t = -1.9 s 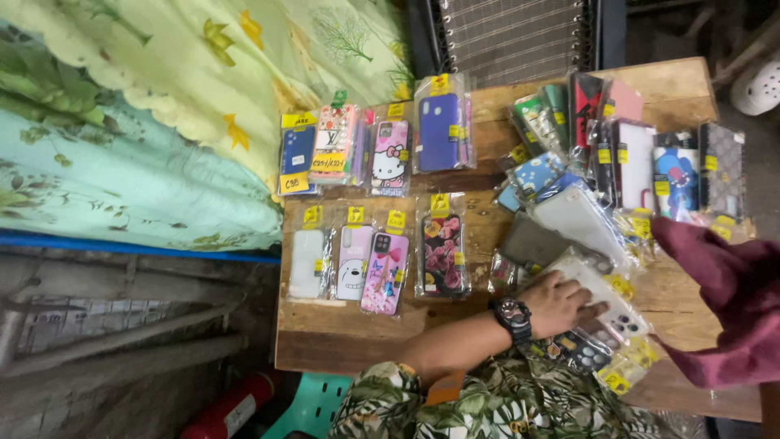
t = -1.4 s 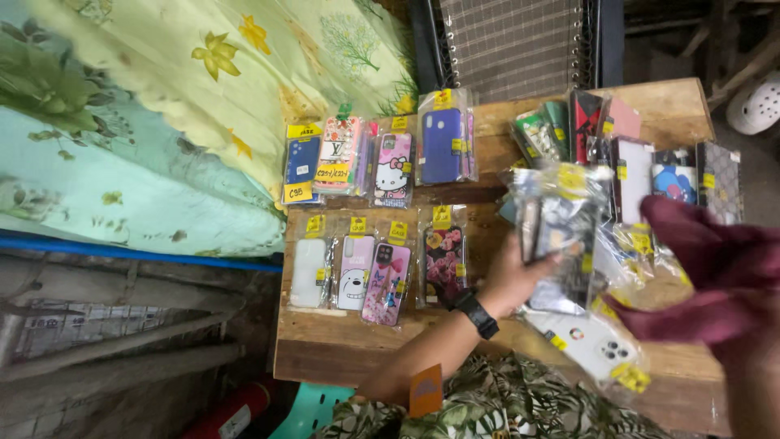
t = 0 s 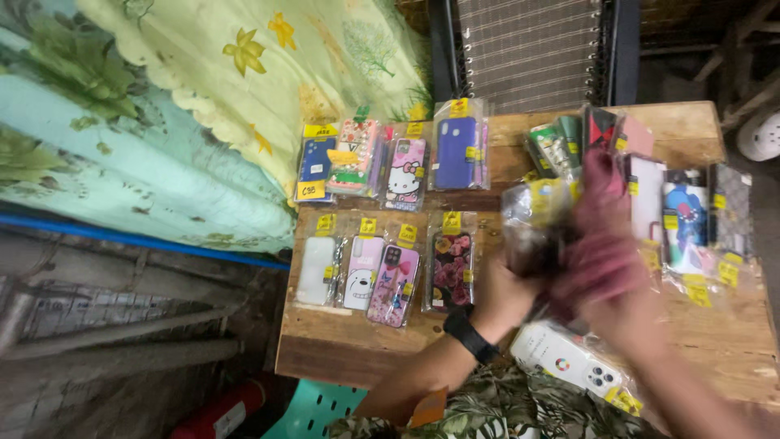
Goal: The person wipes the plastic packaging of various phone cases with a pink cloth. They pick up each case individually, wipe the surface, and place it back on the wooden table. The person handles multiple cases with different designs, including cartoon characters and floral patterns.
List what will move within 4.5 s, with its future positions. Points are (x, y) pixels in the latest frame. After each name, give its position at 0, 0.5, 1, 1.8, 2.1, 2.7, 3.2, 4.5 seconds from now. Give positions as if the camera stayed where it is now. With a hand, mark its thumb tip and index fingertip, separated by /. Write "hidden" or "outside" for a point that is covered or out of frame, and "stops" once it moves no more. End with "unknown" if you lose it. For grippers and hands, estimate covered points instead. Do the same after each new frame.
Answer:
pink cloth: (600, 244) (625, 256) (684, 263) (550, 227) (556, 217) (588, 240) (515, 267) (570, 371)
black printed phone case: (542, 241) (552, 258) (659, 230) hidden hidden hidden hidden hidden
dusty pink phone case: (517, 250) (498, 241) (507, 252) (521, 228) (506, 220) (490, 236) (445, 213) (314, 264)
white phone case with round colorful logo: (569, 363) (569, 363) (569, 363) (569, 363) (569, 363) (569, 363) (569, 363) (528, 351)
left hand: (552, 271)/(546, 252) (548, 259)/(541, 231) (517, 250)/(515, 235) (549, 269)/(550, 223) (531, 246)/(545, 251) (496, 224)/(504, 249) (472, 249)/(473, 250) (513, 340)/(516, 314)
right hand: (603, 252)/(612, 215) (656, 234)/(621, 226) (722, 214)/(715, 206) (564, 245)/(558, 223) (540, 262)/(543, 227) (596, 225)/(599, 227) (518, 247)/(522, 229) (588, 386)/(568, 339)

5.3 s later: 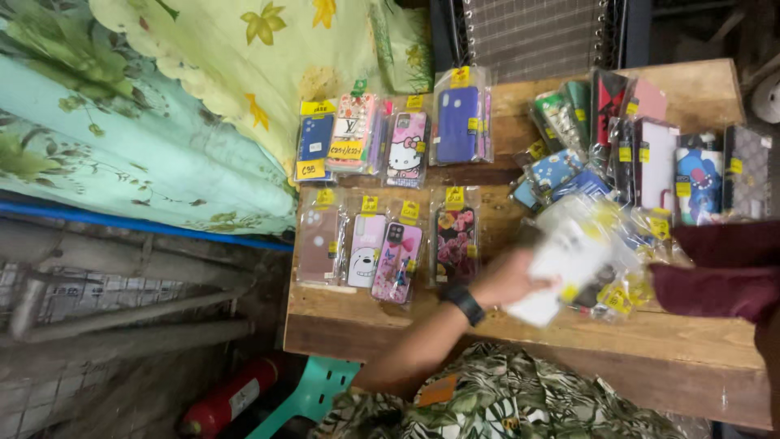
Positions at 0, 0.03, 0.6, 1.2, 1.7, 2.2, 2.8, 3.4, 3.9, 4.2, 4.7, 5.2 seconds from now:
pink cloth: (721, 271) (724, 265) (584, 174) (542, 185) (525, 215) (551, 232) (560, 225) (510, 264) (607, 261) (668, 269) (658, 273) (702, 227)
white phone case with round colorful logo: (561, 265) (550, 260) (557, 239) (517, 268) (496, 211) (509, 228) (525, 165) (431, 201) (318, 229) stops
smoky gray phone case: (591, 283) (591, 283) (591, 283) (591, 283) (591, 283) (591, 283) (591, 283) (591, 283) (591, 283) (591, 283) (538, 295) (533, 208)
frosted clear phone case: (585, 240) (585, 240) (585, 240) (585, 240) (585, 240) (585, 240) (585, 240) (585, 240) (585, 240) (585, 240) (585, 240) (525, 229)
left hand: (553, 281)/(550, 264) (549, 270)/(548, 253) (535, 229)/(554, 222) (487, 217)/(526, 169) (516, 200)/(525, 161) (494, 180)/(494, 163) (512, 198)/(518, 184) (421, 224)/(415, 218) (311, 236)/(301, 231) (311, 223)/(303, 210) (532, 282)/(562, 273) (542, 231)/(539, 204)
right hand: (741, 271)/(721, 259) (740, 268)/(721, 253) (580, 150)/(572, 134) (542, 216)/(540, 185) (516, 232)/(528, 180) (539, 216)/(542, 210) (540, 214)/(547, 216) (505, 255)/(514, 251) (605, 260)/(613, 260) (659, 254)/(665, 257) (655, 263)/(665, 259) (673, 240)/(673, 221)

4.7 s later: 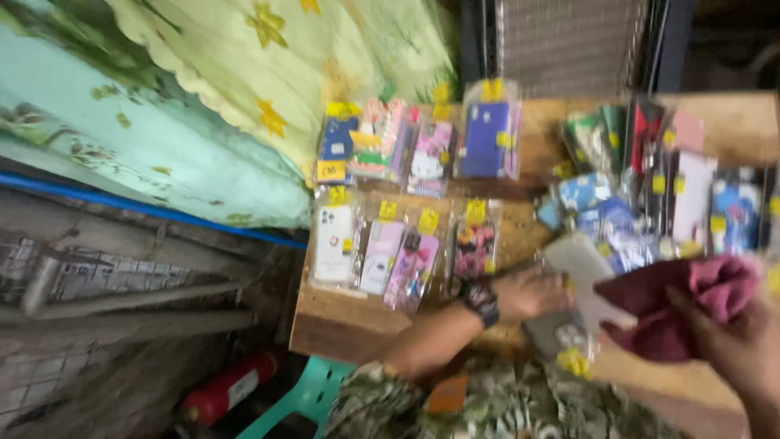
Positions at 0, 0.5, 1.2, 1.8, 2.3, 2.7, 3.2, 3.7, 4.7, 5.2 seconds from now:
pink cloth: (676, 305) (727, 262) (567, 211) (536, 211) (558, 198) (553, 254) (557, 260) (596, 271) (603, 275) (600, 257)
smoky gray phone case: (555, 323) (558, 240) (569, 287) (546, 238) (534, 213) (513, 229) (365, 206) (331, 238) stops
frosted clear phone case: (585, 278) (543, 253) (465, 266) (465, 266) (465, 266) (465, 266) (465, 266) (465, 266) (573, 302) (552, 270)
left hand: (544, 303)/(575, 296) (558, 254)/(556, 226) (547, 249)/(568, 198) (513, 216)/(546, 190) (559, 224)/(564, 219) (495, 195)/(495, 177) (367, 227)/(350, 210) (322, 248)/(307, 232) (546, 292)/(562, 286) (532, 241)/(551, 217)
right hand: (674, 294)/(684, 291) (695, 274)/(696, 253) (565, 223)/(572, 175) (550, 259)/(549, 224) (544, 249)/(572, 197) (545, 263)/(557, 236) (562, 264)/(565, 242) (601, 270)/(602, 250) (610, 280)/(599, 270) (576, 269)/(602, 276)

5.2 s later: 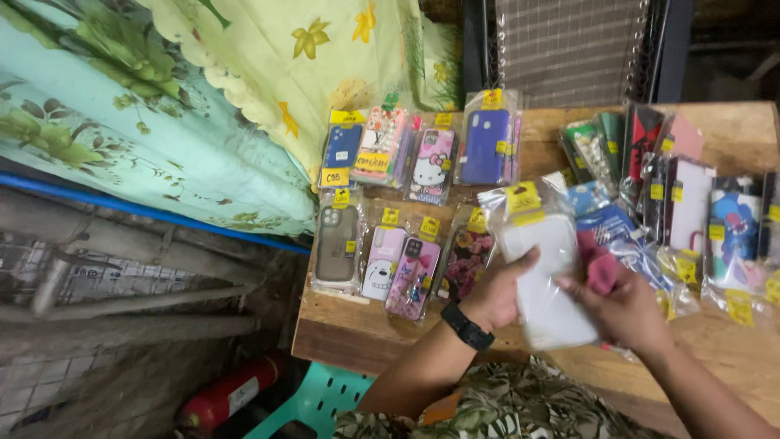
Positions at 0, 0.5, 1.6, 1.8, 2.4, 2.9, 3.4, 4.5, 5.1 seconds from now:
pink cloth: (597, 266) (571, 213) (584, 246) (569, 273) (604, 267) (689, 259) (627, 317) (653, 280) (590, 233)
frosted clear phone case: (548, 278) (575, 318) (526, 249) (516, 242) (335, 237) (336, 233) (341, 245) stops
pink rose and butterfly phone case: (577, 321) (577, 321) (577, 321) (577, 321) (577, 321) (577, 321) (577, 321) (608, 293) (557, 258)
left hand: (530, 249)/(549, 226) (552, 269)/(587, 243) (478, 216)/(523, 201) (510, 217)/(500, 212) (327, 229)/(311, 216) (357, 256)/(304, 226) (427, 225)/(413, 201) (607, 283)/(588, 245) (550, 227)/(561, 192)
right hand: (574, 277)/(600, 285) (585, 263)/(579, 218) (588, 251)/(570, 240) (564, 281)/(560, 259) (612, 277)/(619, 270) (685, 270)/(696, 258) (636, 334)/(639, 307) (631, 282)/(639, 278) (585, 273)/(595, 256)

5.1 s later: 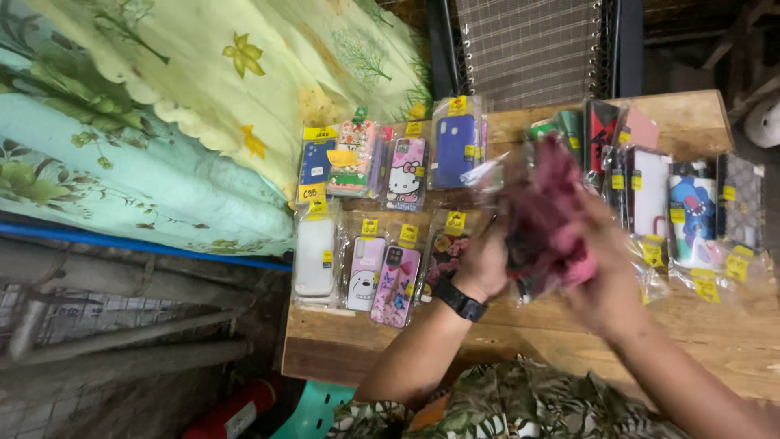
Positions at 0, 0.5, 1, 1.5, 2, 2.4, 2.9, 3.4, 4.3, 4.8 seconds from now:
pink cloth: (555, 217) (617, 205) (604, 240) (598, 299) (558, 323) (546, 328) stops
pink rose and butterfly phone case: (526, 244) (539, 264) (563, 312) (574, 283) (528, 297) (469, 265) (482, 265) (524, 253) (557, 248) (558, 242)
left hand: (517, 214)/(526, 179) (501, 229)/(529, 215) (592, 268)/(609, 234) (569, 277)/(582, 257) (519, 267)/(527, 268) (451, 239)/(451, 233) (468, 231)/(466, 228) (523, 230)/(528, 219) (549, 221)/(544, 216) (540, 234)/(551, 221)
right hand: (554, 256)/(561, 238) (653, 196)/(623, 200) (610, 249)/(618, 212) (596, 296)/(596, 273) (552, 315)/(561, 297) (526, 246)/(517, 234) (532, 264)/(526, 255) (613, 211)/(612, 201) (578, 213)/(584, 202) (585, 214)/(587, 202)

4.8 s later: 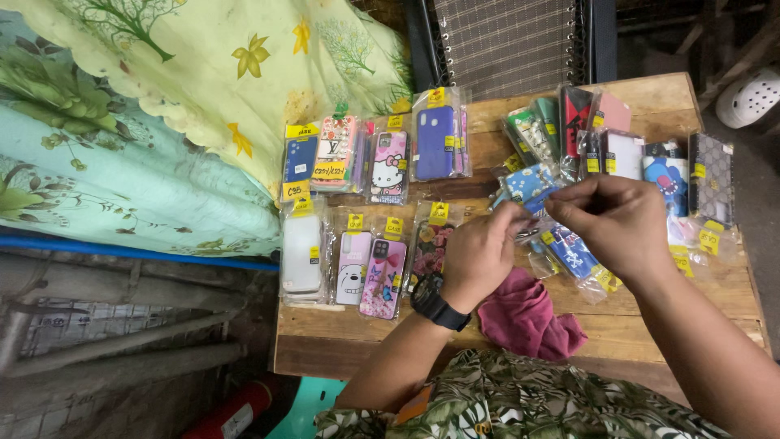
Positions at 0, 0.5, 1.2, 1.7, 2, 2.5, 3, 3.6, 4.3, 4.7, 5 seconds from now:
pink rose and butterfly phone case: (526, 232) (529, 242) (519, 237) (521, 243) (516, 238) (529, 262) (517, 254) (498, 265) (465, 237) (469, 230) (438, 154)
left hand: (512, 226)/(522, 213) (532, 235)/(533, 229) (510, 219)/(510, 217) (513, 222)/(512, 217) (505, 228)/(510, 222) (524, 250)/(520, 250) (523, 263)/(511, 230) (488, 264)/(489, 252) (443, 241)/(450, 237) (458, 258)/(453, 244) (425, 186)/(421, 176)
right hand: (555, 204)/(556, 192) (549, 217)/(541, 208) (539, 224)/(543, 218) (543, 230)/(549, 226) (530, 246)/(536, 236) (536, 252)/(528, 239) (552, 201)/(551, 205) (558, 193)/(566, 168) (493, 280)/(488, 260) (521, 287)/(524, 251) (550, 305)/(548, 277)

